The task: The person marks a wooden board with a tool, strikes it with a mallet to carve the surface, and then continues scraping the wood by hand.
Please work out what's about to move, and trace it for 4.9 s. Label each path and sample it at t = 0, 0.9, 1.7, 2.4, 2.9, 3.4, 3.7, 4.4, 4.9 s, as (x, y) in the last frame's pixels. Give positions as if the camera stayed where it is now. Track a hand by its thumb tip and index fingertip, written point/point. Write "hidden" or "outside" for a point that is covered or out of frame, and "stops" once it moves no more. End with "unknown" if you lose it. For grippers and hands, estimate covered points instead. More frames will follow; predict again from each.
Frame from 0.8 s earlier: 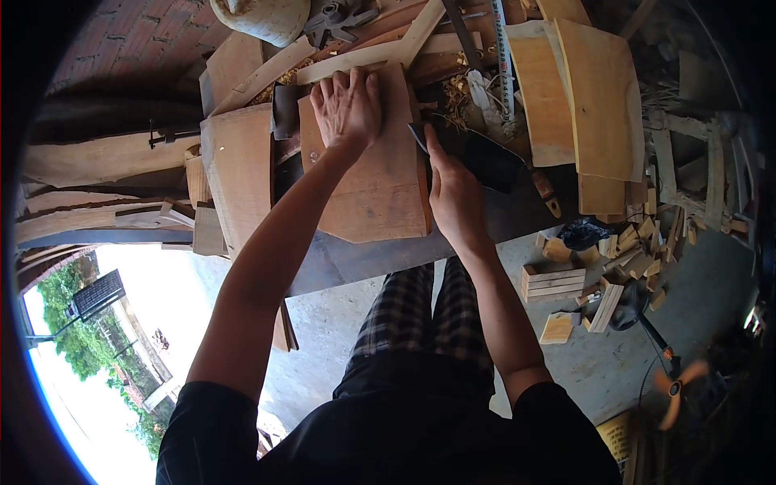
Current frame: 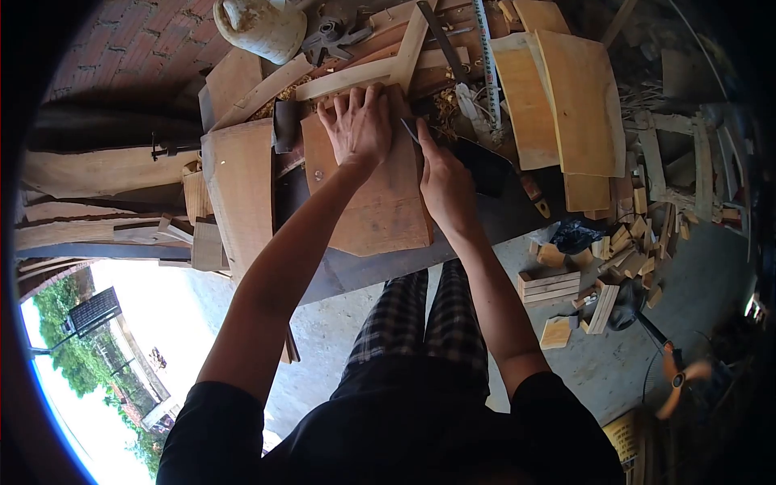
metal scraping blade: (412, 132) (415, 153) (422, 167) (418, 150) (418, 162) (416, 148) (415, 145) (417, 155) (414, 146)
right hand: (425, 151)/(421, 112) (425, 172)/(425, 138) (433, 192)/(432, 155) (430, 180)/(429, 146) (431, 182)/(429, 147) (431, 181)/(429, 145) (432, 177)/(428, 140) stops

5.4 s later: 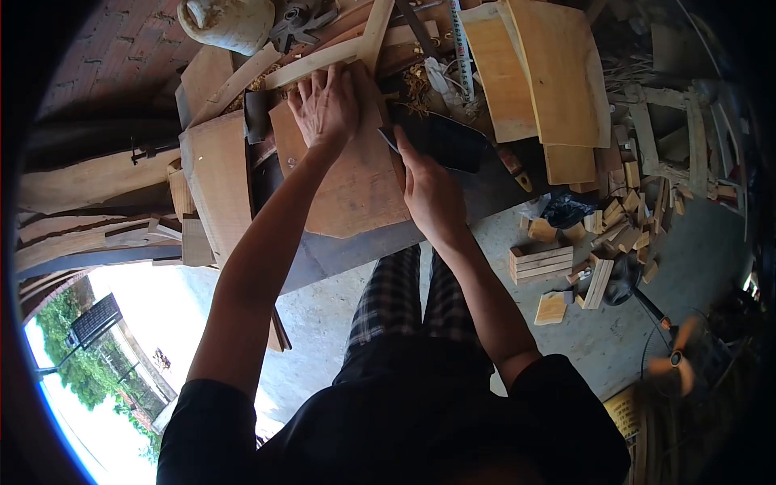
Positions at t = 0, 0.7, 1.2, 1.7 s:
metal scraping blade: (389, 139) (382, 120) (384, 132) (377, 90)
right hand: (405, 160)/(398, 122) (400, 152)/(395, 115) (400, 152)/(392, 113) (396, 121)/(388, 85)

